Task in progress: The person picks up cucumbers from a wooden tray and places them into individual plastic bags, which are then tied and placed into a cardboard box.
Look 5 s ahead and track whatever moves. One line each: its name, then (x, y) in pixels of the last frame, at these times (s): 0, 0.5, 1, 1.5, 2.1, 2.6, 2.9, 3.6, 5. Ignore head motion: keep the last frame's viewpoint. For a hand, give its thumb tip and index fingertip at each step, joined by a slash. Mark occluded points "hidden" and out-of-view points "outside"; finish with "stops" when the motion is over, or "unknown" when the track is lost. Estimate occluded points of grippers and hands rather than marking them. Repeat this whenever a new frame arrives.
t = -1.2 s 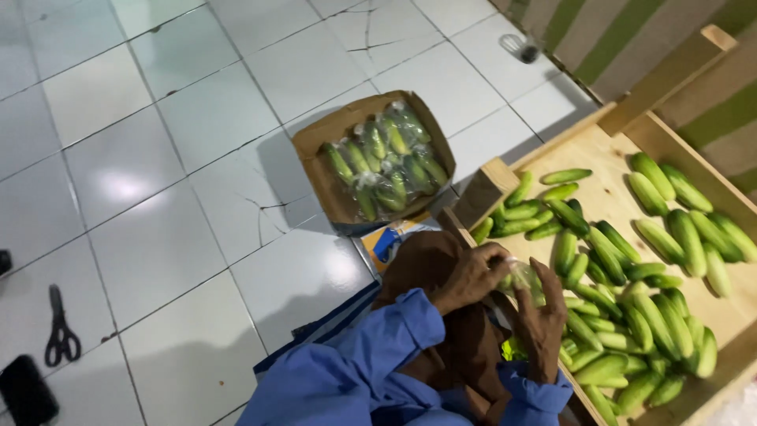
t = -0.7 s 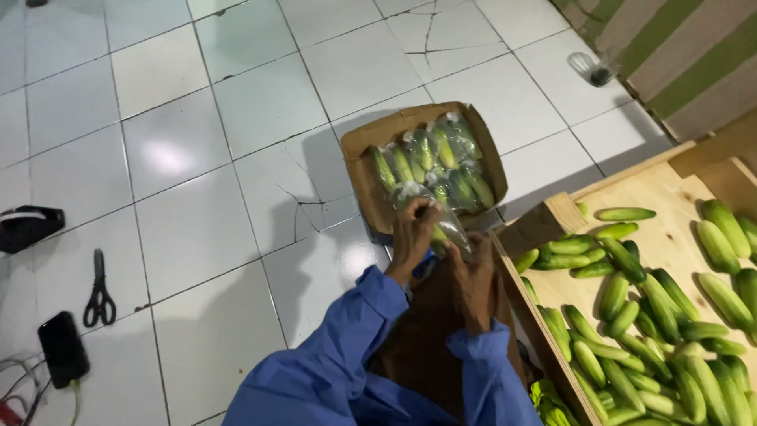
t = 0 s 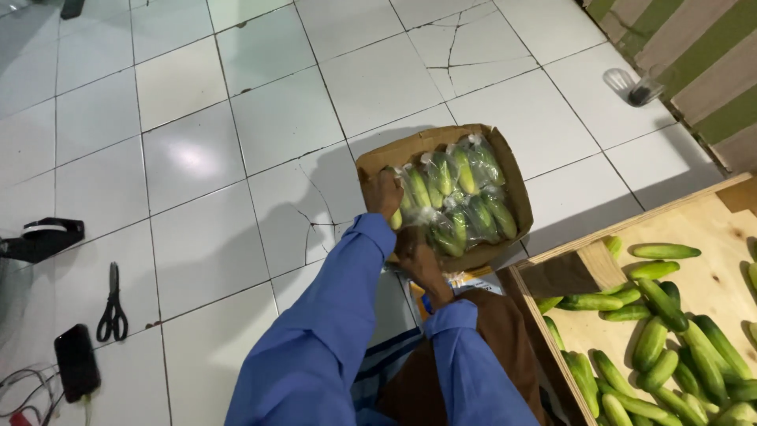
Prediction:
cucumber in clear plastic bag: (394, 214) (390, 209) (386, 204) stops
green cucumber: hidden hidden hidden hidden (619, 410) (619, 410) (619, 410) (619, 410) (649, 423)
left hand: (400, 180)/(395, 188) (382, 177)/(377, 169) (388, 174)/(385, 161) (443, 230)/(444, 232) (546, 352)/(553, 350) (606, 399)/(619, 383) (604, 397)/(613, 374) (611, 400)/(632, 397) outside/(641, 411)
right hand: (398, 262)/(402, 256) (391, 247)/(394, 242) (400, 259)/(401, 237) (439, 273)/(435, 253) (518, 353)/(529, 334) outside (610, 424)/(630, 425) (614, 425)/(631, 419) outside

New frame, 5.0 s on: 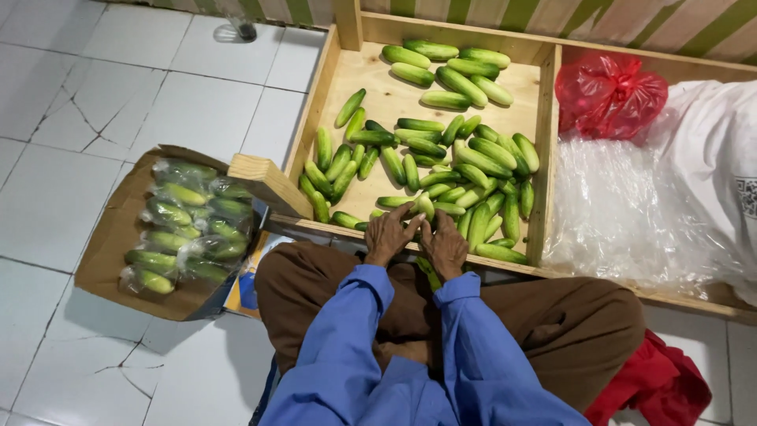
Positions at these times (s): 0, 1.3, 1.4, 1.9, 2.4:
green cucumber: (423, 208) (408, 211) (403, 213) (397, 221) (426, 227)
left hand: (421, 218)/(412, 208) (396, 203)/(398, 206) (384, 199)/(389, 195) (383, 202)/(396, 198) (424, 216)/(424, 208)
right hand: (424, 221)/(435, 212) (432, 277)/(447, 275) (440, 279)/(447, 272) (447, 275)/(450, 262) (446, 273)/(448, 262)

